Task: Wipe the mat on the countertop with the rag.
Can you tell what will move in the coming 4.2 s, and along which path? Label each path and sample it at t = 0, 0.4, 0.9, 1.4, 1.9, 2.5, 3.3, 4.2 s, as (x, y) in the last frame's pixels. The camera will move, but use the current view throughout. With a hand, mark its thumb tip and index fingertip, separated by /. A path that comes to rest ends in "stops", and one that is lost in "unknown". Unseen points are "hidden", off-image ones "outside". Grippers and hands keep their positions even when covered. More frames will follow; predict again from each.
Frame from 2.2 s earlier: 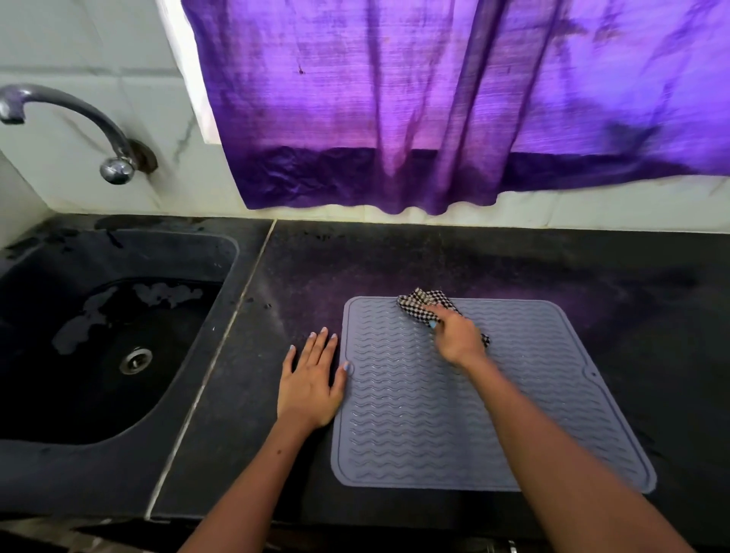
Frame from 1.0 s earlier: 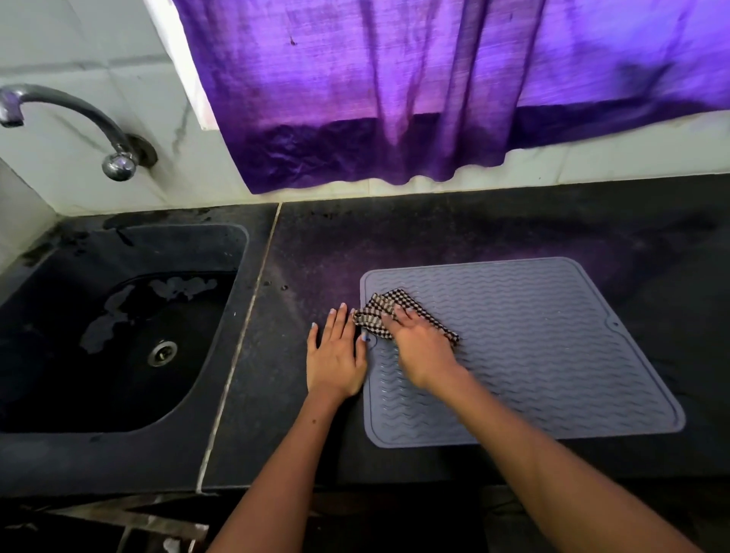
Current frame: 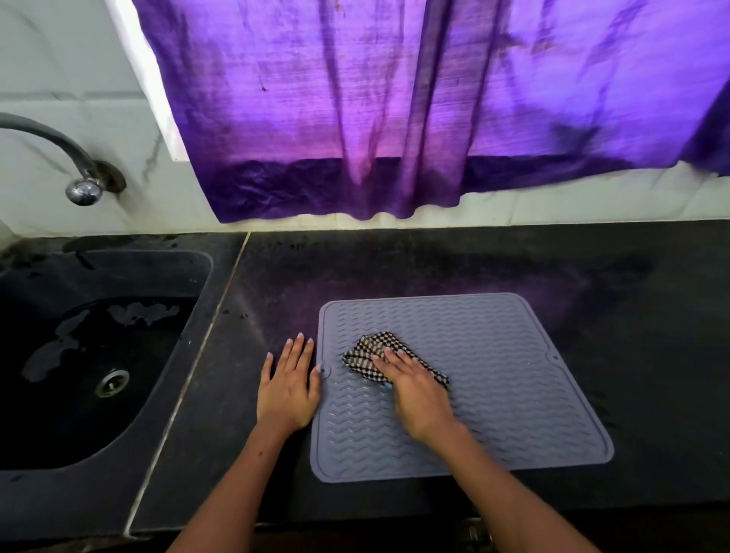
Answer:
black and white checkered rag: (383, 356) (458, 318) (438, 356) (476, 353) (521, 336) (501, 345) (532, 364) (569, 379)
left hand: (316, 368)/(307, 338) (317, 366)/(307, 337) (320, 367)/(308, 340) (320, 366)/(308, 340) (321, 368)/(307, 340) (321, 367)/(307, 340) (321, 368)/(307, 340) (316, 385)/(304, 359)
right hand: (400, 383)/(374, 346) (462, 331)/(457, 310) (454, 382)/(429, 353) (486, 387)/(470, 341) (531, 340)/(522, 319) (516, 368)/(503, 342) (546, 394)/(528, 361) (589, 400)/(576, 377)

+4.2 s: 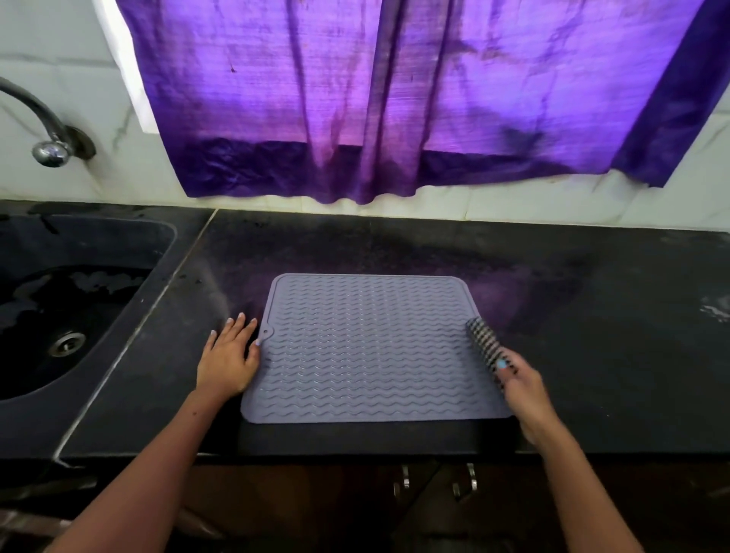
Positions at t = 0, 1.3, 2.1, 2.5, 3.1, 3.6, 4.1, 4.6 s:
black and white checkered rag: (486, 347) (359, 375) (300, 382) (307, 354) (287, 378) (294, 357) (332, 295) (296, 343)
left hand: (257, 341)/(251, 320) (249, 364)/(245, 338) (247, 364)/(245, 337) stops
right hand: (499, 364)/(493, 345) (362, 431)/(351, 382) (303, 448)/(283, 398) (320, 367)/(305, 334) (307, 383)/(286, 353) (297, 394)/(275, 349) (331, 324)/(338, 287) (307, 369)/(283, 336)

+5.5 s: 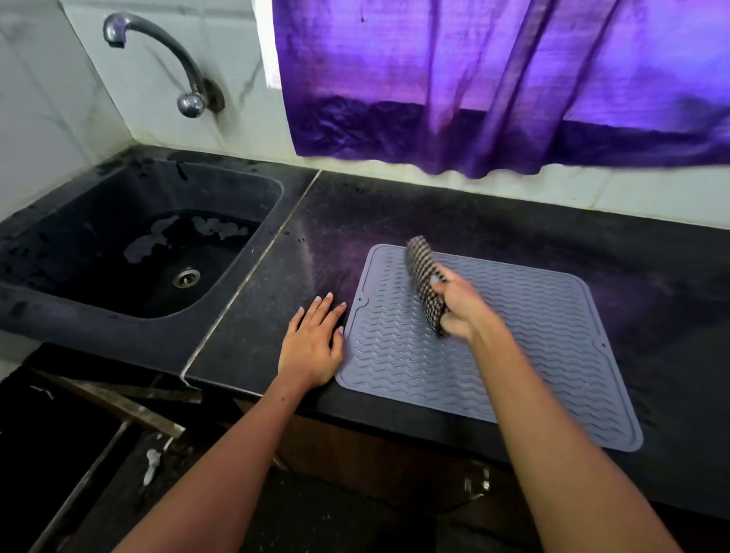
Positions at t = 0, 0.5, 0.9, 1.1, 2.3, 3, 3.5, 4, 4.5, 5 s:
black and white checkered rag: (424, 280) (406, 285) (443, 253) (417, 276) (448, 267) (479, 280) (501, 271) (534, 266) (538, 295) (606, 276)
right hand: (427, 285)/(421, 261) (397, 312)/(394, 270) (446, 258)/(452, 238) (406, 295)/(403, 256) (448, 285)/(447, 262) (469, 305)/(467, 271) (503, 294)/(502, 259) (542, 274)/(541, 259) (526, 317)/(528, 284) (603, 301)/(608, 272)

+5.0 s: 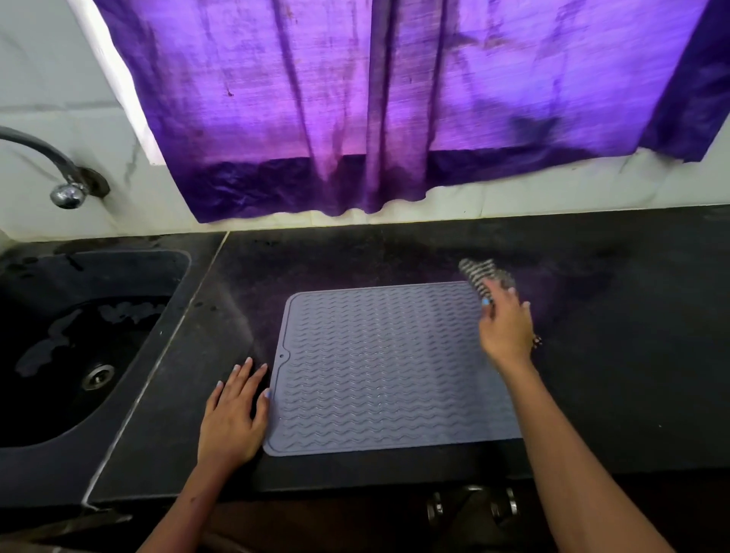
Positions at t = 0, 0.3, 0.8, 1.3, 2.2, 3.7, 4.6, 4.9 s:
black and white checkered rag: (488, 280) (470, 318) (483, 316) (486, 328) (535, 357) (417, 364) (374, 344) (346, 391)
right hand: (491, 303)/(489, 276) (467, 341)/(468, 310) (493, 336)/(488, 311) (494, 338)/(486, 322) (542, 350)/(537, 334) (426, 372)/(415, 354) (384, 369)/(380, 341) (338, 475)/(336, 410)

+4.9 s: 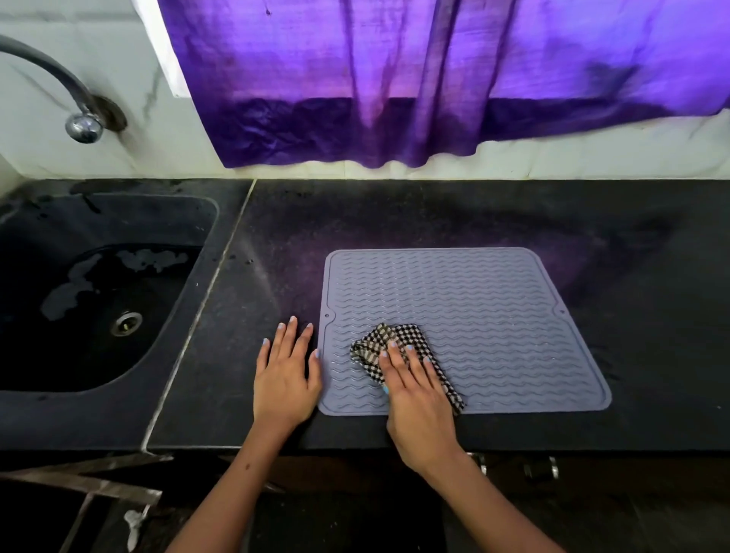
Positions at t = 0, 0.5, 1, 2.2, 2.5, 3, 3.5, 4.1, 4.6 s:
black and white checkered rag: (397, 353) (369, 316) (348, 358) (376, 249) (356, 301) (354, 259) (354, 274) (348, 268) (390, 214)
left hand: (316, 350)/(309, 325) (312, 351)/(307, 321) (309, 364)/(307, 320) (318, 327)/(316, 295) stops
right hand: (389, 434)/(386, 372) (373, 350)/(376, 305) (349, 422)/(337, 373) (379, 282)/(383, 246) (351, 330)/(356, 293) (362, 283)/(356, 254) (363, 287)/(357, 264) (356, 294)/(337, 259) (395, 242)/(396, 216)

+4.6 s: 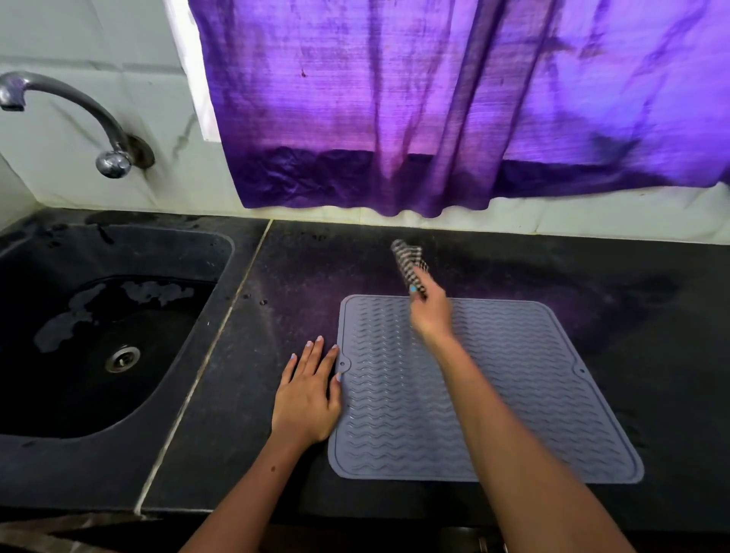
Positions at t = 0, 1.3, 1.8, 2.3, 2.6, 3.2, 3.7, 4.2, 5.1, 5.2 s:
black and white checkered rag: (409, 265) (435, 314) (466, 312) (478, 298) (500, 317) (575, 276) (531, 333) (562, 367) (527, 368) (525, 366)
right hand: (414, 293)/(415, 266) (440, 340)/(424, 306) (474, 335)/(466, 296) (490, 309)/(485, 290) (498, 340)/(493, 302) (570, 305)/(577, 282) (533, 355)/(521, 327) (569, 397)/(561, 351) (527, 400)/(521, 352) (526, 397)/(515, 351)

